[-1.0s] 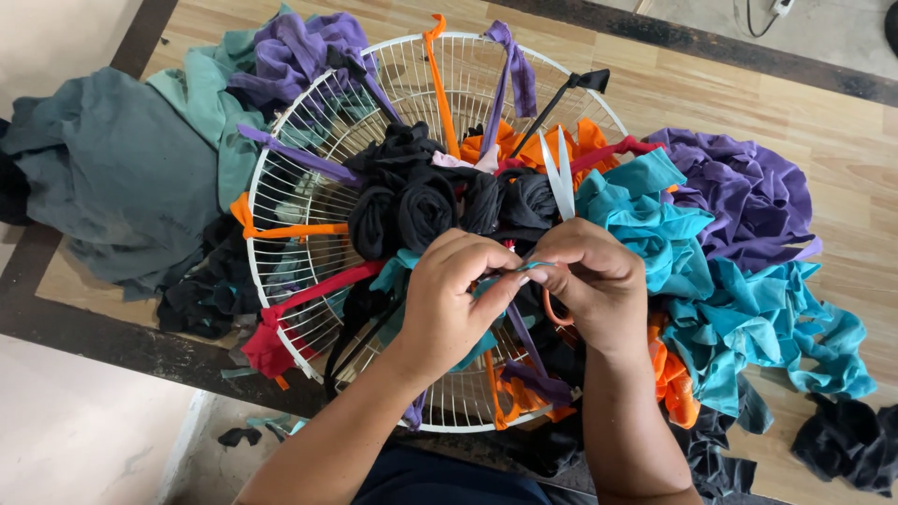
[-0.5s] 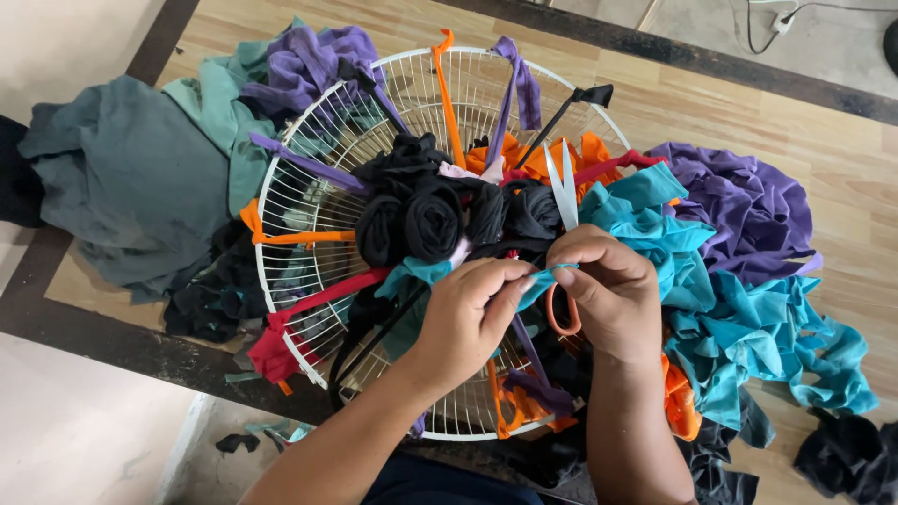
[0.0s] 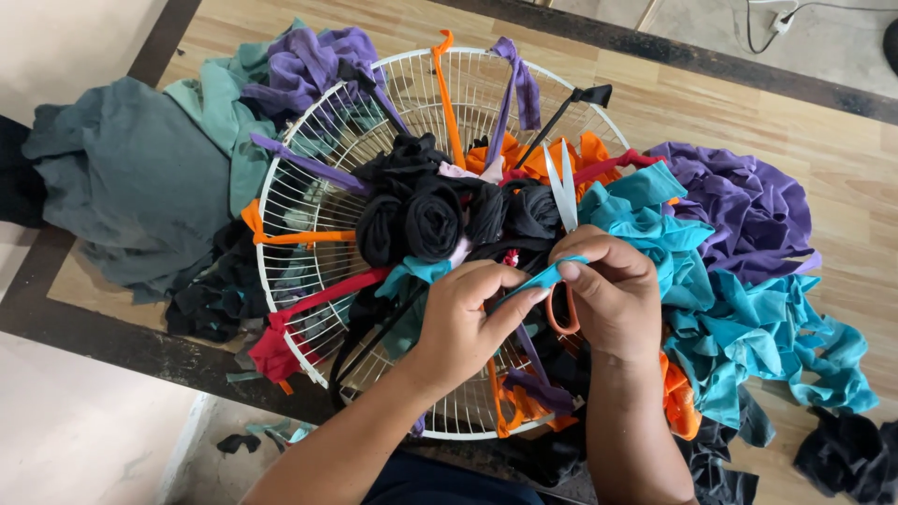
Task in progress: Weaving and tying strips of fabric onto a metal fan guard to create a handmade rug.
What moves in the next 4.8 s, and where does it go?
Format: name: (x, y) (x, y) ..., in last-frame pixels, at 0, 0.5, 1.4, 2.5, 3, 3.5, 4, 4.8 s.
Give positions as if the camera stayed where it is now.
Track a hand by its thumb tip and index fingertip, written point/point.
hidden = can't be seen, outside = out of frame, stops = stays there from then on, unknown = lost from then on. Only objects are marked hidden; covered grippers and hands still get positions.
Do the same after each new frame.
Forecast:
teal fabric strip: (544, 278) (552, 278) (539, 274) (528, 273) (530, 275) (527, 276) (519, 274) (511, 258)
orange-handled scissors: (570, 224) (570, 224) (570, 224) (570, 224) (570, 224) (570, 224) (570, 224) (598, 236)
left hand: (540, 295)/(532, 290) (541, 301)/(531, 290) (538, 285)/(528, 276) (525, 293)/(531, 284) (530, 299)/(530, 296) (528, 293)/(531, 284) (516, 288)/(519, 275) (510, 277)/(513, 261)
right hand: (564, 267)/(565, 263) (583, 260)/(573, 261) (550, 274)/(550, 268) (555, 307)/(547, 296) (552, 296)/(559, 280) (561, 272)/(574, 243) (625, 240)/(633, 220) (606, 309)/(586, 235)

